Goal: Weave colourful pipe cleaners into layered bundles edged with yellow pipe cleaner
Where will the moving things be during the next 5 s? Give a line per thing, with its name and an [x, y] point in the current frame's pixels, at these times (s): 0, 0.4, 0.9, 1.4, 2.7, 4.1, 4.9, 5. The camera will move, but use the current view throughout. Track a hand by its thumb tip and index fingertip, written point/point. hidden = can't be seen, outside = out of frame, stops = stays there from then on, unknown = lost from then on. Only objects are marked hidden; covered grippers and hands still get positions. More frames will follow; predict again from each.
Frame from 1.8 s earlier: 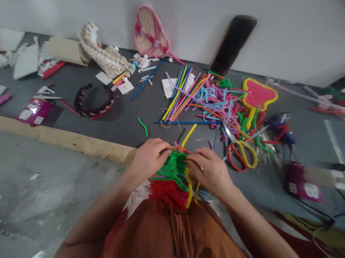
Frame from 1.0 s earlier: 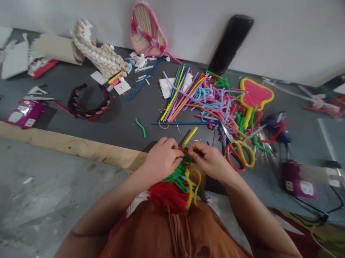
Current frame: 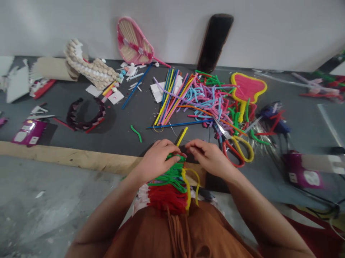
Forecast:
woven multicolour pipe cleaner bundle: [170, 182] [170, 182] [177, 185] [178, 189] [174, 188] [170, 187] [168, 183] [168, 180]
yellow edging pipe cleaner: [198, 179] [198, 181] [198, 184] [205, 193] [194, 193] [181, 190] [207, 187] [210, 183]
left hand: [179, 157]/[180, 155] [174, 155]/[176, 157] [177, 166]/[177, 167] [182, 174]/[183, 167] [174, 169]/[177, 170] [169, 165]/[174, 165] [163, 167]/[161, 155] [156, 164]/[152, 143]
right hand: [191, 150]/[184, 151] [186, 156]/[189, 167] [189, 169]/[188, 175] [187, 174]/[193, 183] [176, 179]/[178, 172] [176, 177]/[178, 172] [181, 179]/[181, 168] [184, 176]/[185, 166]

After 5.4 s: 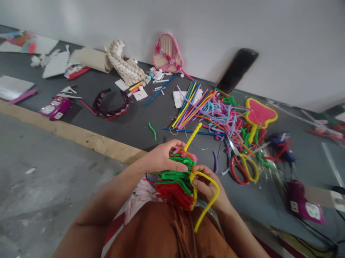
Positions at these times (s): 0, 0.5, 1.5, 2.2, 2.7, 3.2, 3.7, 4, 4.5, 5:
woven multicolour pipe cleaner bundle: [176, 179] [178, 180] [181, 170] [182, 174] [183, 179] [183, 180] [183, 177] [185, 180] [184, 178] [182, 177]
yellow edging pipe cleaner: [218, 190] [218, 190] [215, 177] [219, 178] [204, 187] [199, 186] [205, 189] [203, 191] [213, 192] [208, 192]
left hand: [187, 170]/[185, 147] [189, 157]/[187, 154] [190, 142]/[188, 136] [183, 160]/[188, 141] [186, 163]/[189, 143] [185, 165]/[189, 144] [183, 165]/[188, 147] [184, 168]/[189, 149] [183, 167]/[191, 151] [185, 164]/[186, 143]
right hand: [192, 180]/[193, 173] [193, 179]/[192, 173] [195, 165]/[195, 159] [197, 164]/[198, 165] [193, 164]/[195, 164] [192, 162]/[193, 162] [196, 162]/[193, 166] [192, 163]/[191, 165] [202, 164]/[197, 165] [199, 165]/[194, 168]

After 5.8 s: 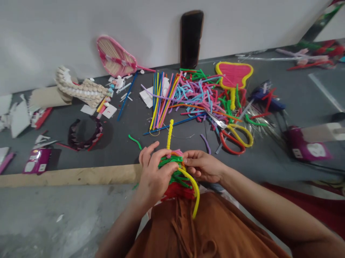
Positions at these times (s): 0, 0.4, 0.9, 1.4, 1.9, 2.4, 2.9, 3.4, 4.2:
woven multicolour pipe cleaner bundle: [177, 179] [174, 177] [172, 176] [171, 177] [170, 177] [168, 179] [168, 177] [174, 176] [174, 172]
yellow edging pipe cleaner: [196, 186] [191, 186] [177, 175] [181, 158] [192, 153] [200, 151] [177, 139] [171, 138] [192, 150]
left hand: [172, 163]/[177, 166] [170, 164]/[165, 146] [168, 163]/[165, 152] [165, 162]/[164, 152] [164, 163]/[162, 152] [164, 159]/[162, 152] [164, 156]/[160, 146] [169, 171]/[174, 165] [178, 175]/[177, 160]
right hand: [183, 160]/[182, 161] [181, 160]/[182, 159] [184, 166]/[187, 164] [189, 157]/[190, 159] [193, 157]/[191, 156] [199, 152]/[196, 151] [192, 149]/[187, 141] [182, 158]/[175, 156] [192, 147]/[190, 150]

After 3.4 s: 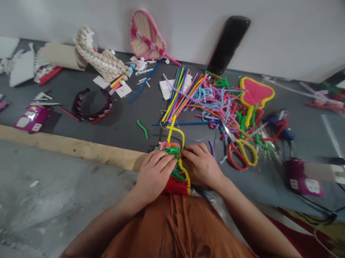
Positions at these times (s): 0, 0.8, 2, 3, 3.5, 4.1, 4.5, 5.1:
yellow edging pipe cleaner: [182, 135] [200, 152] [174, 138] [179, 141] [177, 138] [178, 139] [179, 139] [181, 144]
left hand: [172, 166]/[178, 161] [178, 173]/[180, 158] [167, 152]/[164, 140] [174, 163]/[178, 164] [172, 157]/[171, 131] [173, 156]/[171, 131] [173, 159]/[170, 133] [172, 165]/[168, 133]
right hand: [186, 158]/[179, 153] [200, 149]/[197, 152] [188, 156]/[185, 155] [182, 166]/[184, 169] [182, 166]/[181, 170] [185, 160]/[180, 164] [183, 166]/[181, 171] [180, 173]/[182, 173]

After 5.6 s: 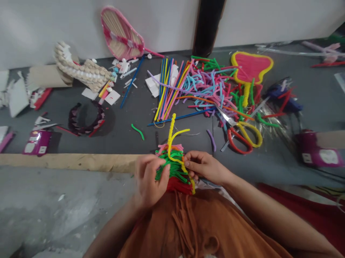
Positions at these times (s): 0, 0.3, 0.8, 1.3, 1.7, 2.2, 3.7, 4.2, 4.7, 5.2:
woven multicolour pipe cleaner bundle: [175, 171] [173, 172] [169, 172] [172, 173] [171, 170] [172, 171] [170, 174] [171, 174] [169, 175] [167, 176]
yellow edging pipe cleaner: [174, 137] [164, 133] [165, 133] [171, 137] [174, 134] [172, 139] [177, 176] [170, 178] [187, 152] [197, 146]
left hand: [167, 166]/[168, 159] [169, 172]/[173, 160] [170, 176]/[170, 157] [170, 180]/[177, 164] [179, 179]/[179, 159] [165, 175]/[169, 164] [169, 159]/[166, 148] [168, 161]/[164, 148] [164, 162]/[159, 148] [160, 162]/[155, 150]
right hand: [183, 162]/[185, 165] [177, 161]/[178, 165] [180, 163]/[173, 163] [182, 159]/[176, 162] [183, 145]/[179, 141] [177, 131]/[174, 129] [182, 155]/[183, 155] [178, 162]/[178, 162] [203, 145]/[208, 149] [216, 139]/[222, 142]

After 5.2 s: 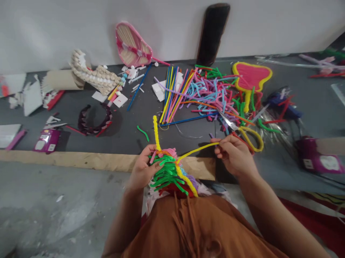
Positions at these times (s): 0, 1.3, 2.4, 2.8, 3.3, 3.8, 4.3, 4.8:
woven multicolour pipe cleaner bundle: [171, 176] [177, 172] [173, 174] [172, 174] [175, 176] [175, 175] [174, 175] [172, 177]
yellow edging pipe cleaner: [201, 148] [189, 169] [190, 162] [185, 161] [185, 153] [192, 170] [187, 152] [195, 146]
left hand: [164, 162]/[160, 150] [170, 161]/[171, 152] [169, 161]/[163, 151] [170, 160]/[164, 151] [173, 166]/[168, 158] [172, 163]/[167, 154] [169, 163]/[163, 153] [167, 164]/[161, 155]
right hand: [219, 141]/[224, 145] [183, 162]/[198, 160] [190, 169]/[190, 164] [185, 176]/[190, 176] [183, 167]/[189, 177] [183, 150]/[185, 156] [195, 138]/[196, 146] [208, 129]/[208, 135]

